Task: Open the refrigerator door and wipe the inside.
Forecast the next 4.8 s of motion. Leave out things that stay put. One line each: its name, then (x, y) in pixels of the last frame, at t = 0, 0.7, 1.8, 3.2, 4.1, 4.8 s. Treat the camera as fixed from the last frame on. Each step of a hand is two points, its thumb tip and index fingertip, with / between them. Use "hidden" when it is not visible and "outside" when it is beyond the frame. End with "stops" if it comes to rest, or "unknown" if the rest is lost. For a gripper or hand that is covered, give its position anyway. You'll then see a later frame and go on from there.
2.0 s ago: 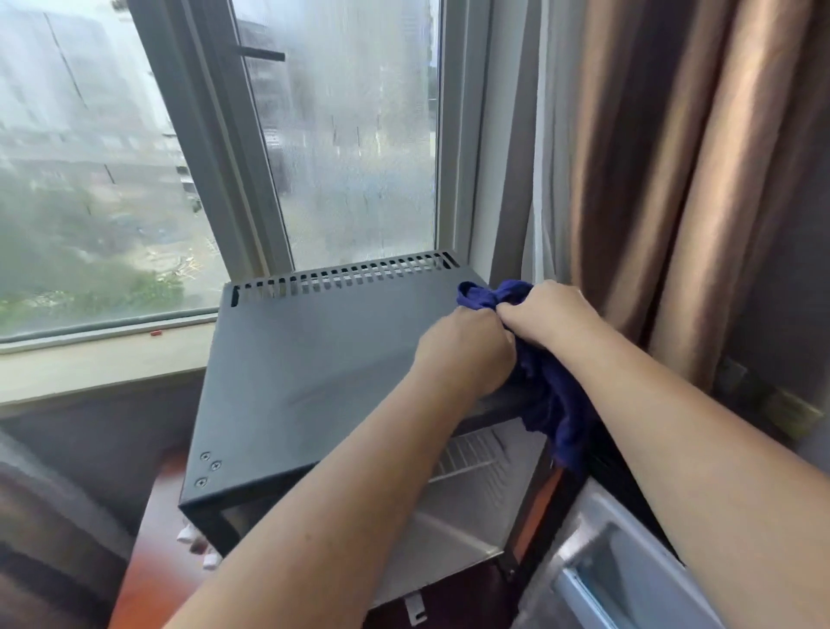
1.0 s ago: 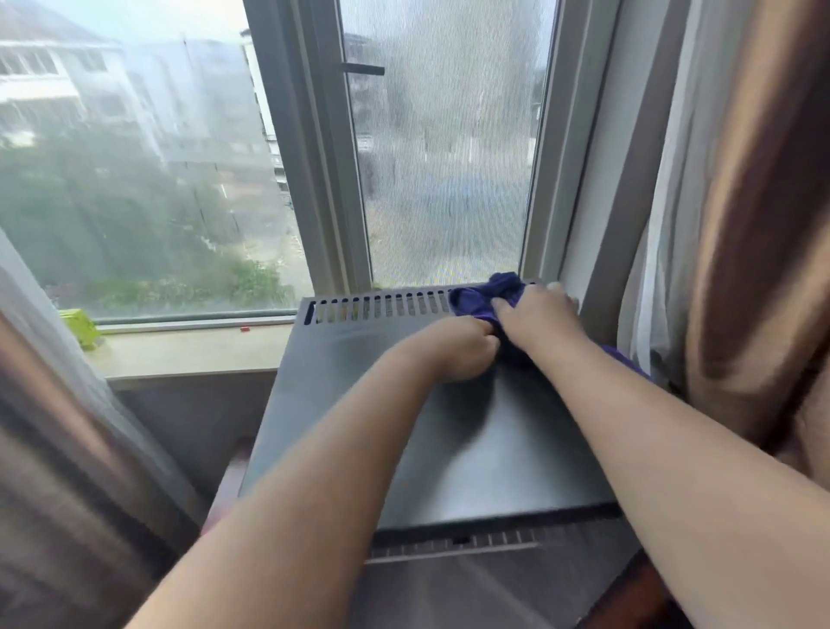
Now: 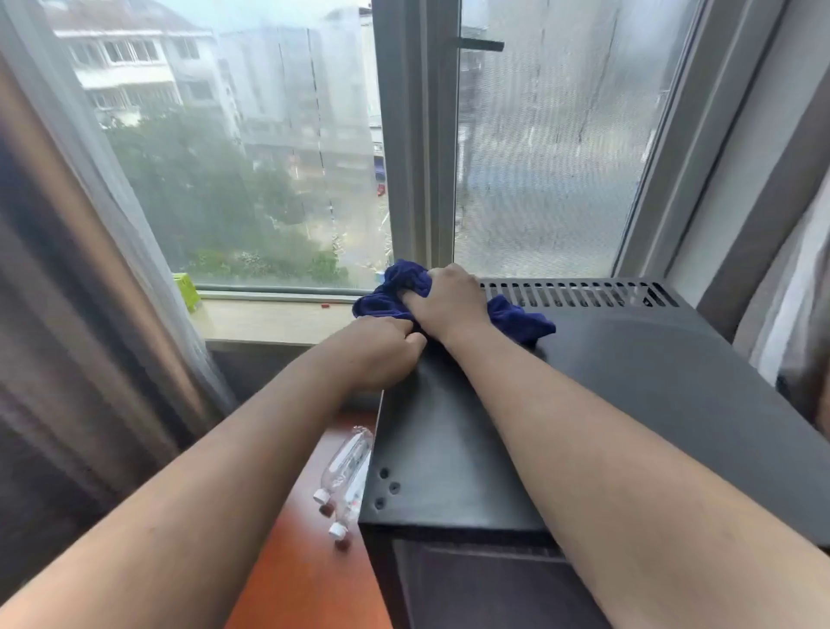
blue cloth: (428, 301) (701, 327) (779, 473) hidden hidden outside
left hand: (411, 337)/(403, 356) (731, 388)/(699, 379) outside/(811, 622) unknown
right hand: (400, 291)/(423, 300) (697, 319)/(722, 335) (747, 440)/(778, 441) unknown

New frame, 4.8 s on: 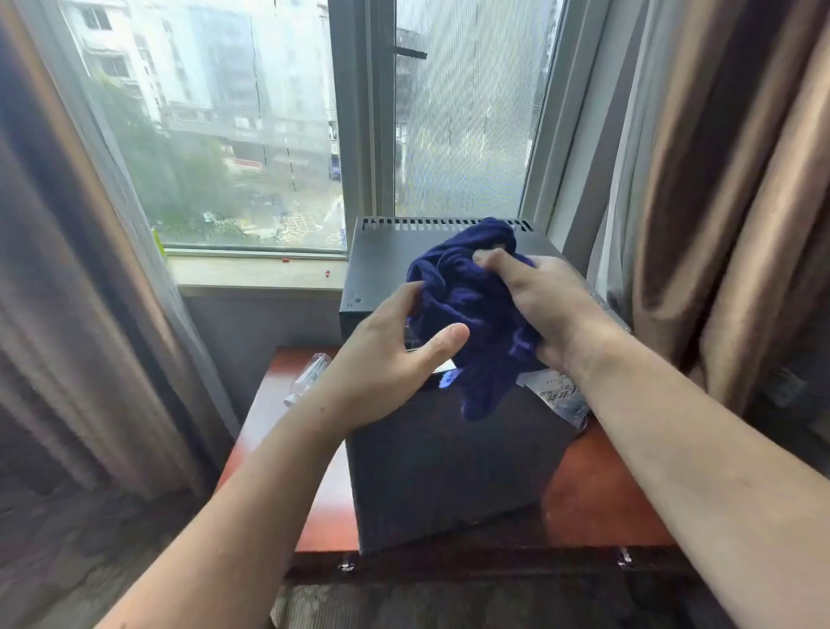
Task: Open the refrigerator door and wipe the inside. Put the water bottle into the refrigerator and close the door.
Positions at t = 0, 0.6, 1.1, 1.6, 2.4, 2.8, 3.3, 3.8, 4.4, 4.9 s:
blue cloth: (475, 305) (243, 312) (262, 441) (265, 476) stops
black mini fridge door: (464, 447) (428, 475) (428, 475) (428, 475) (428, 475) (428, 475) (428, 475) (428, 475) (495, 454) (507, 482)
clear water bottle with white cap: (307, 379) (307, 379) (307, 379) (307, 379) (299, 377) (250, 391) (274, 402) (262, 431) (284, 434) (327, 465)
clear water bottle with white cap: (320, 400) (320, 400) (320, 400) (320, 400) (313, 389) (290, 388) (317, 413) (313, 420) (277, 464) (357, 452)
left hand: (459, 324)/(449, 295) (248, 330)/(236, 279) (243, 432)/(260, 415) (275, 414)/(277, 407) (290, 409)/(295, 402) (250, 373)/(244, 367) (276, 363)/(269, 361) (269, 384)/(262, 378) (293, 402)/(288, 398) (356, 429)/(354, 420)
right hand: (475, 255)/(471, 271) (229, 293)/(238, 300) (257, 414)/(262, 433) (290, 421)/(296, 408) (294, 426)/(296, 416) (286, 371)/(292, 357) (301, 382)/(295, 358) (308, 383)/(301, 368) (270, 431)/(272, 405) (358, 425)/(365, 407)

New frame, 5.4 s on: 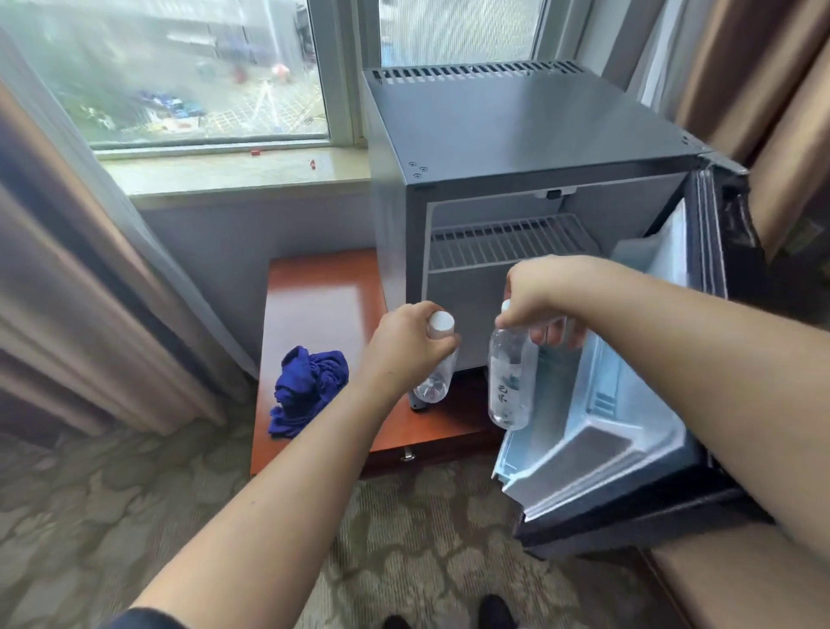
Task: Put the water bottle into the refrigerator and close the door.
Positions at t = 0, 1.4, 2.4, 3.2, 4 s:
black mini fridge door: (629, 402) (625, 402) (625, 402) (684, 391) (642, 312)
clear water bottle with white cap: (436, 363) (452, 272) (452, 276) (452, 276) hidden
clear water bottle with white cap: (512, 370) (479, 259) (479, 263) hidden hidden
left hand: (455, 335)/(445, 324) (455, 273)/(443, 265) (476, 310)/(436, 291) outside/(697, 307) (494, 277)/(491, 196)
right hand: (505, 319)/(526, 325) (472, 260)/(481, 253) (483, 313)/(493, 313) (618, 242)/(607, 251) (565, 206)/(551, 196)

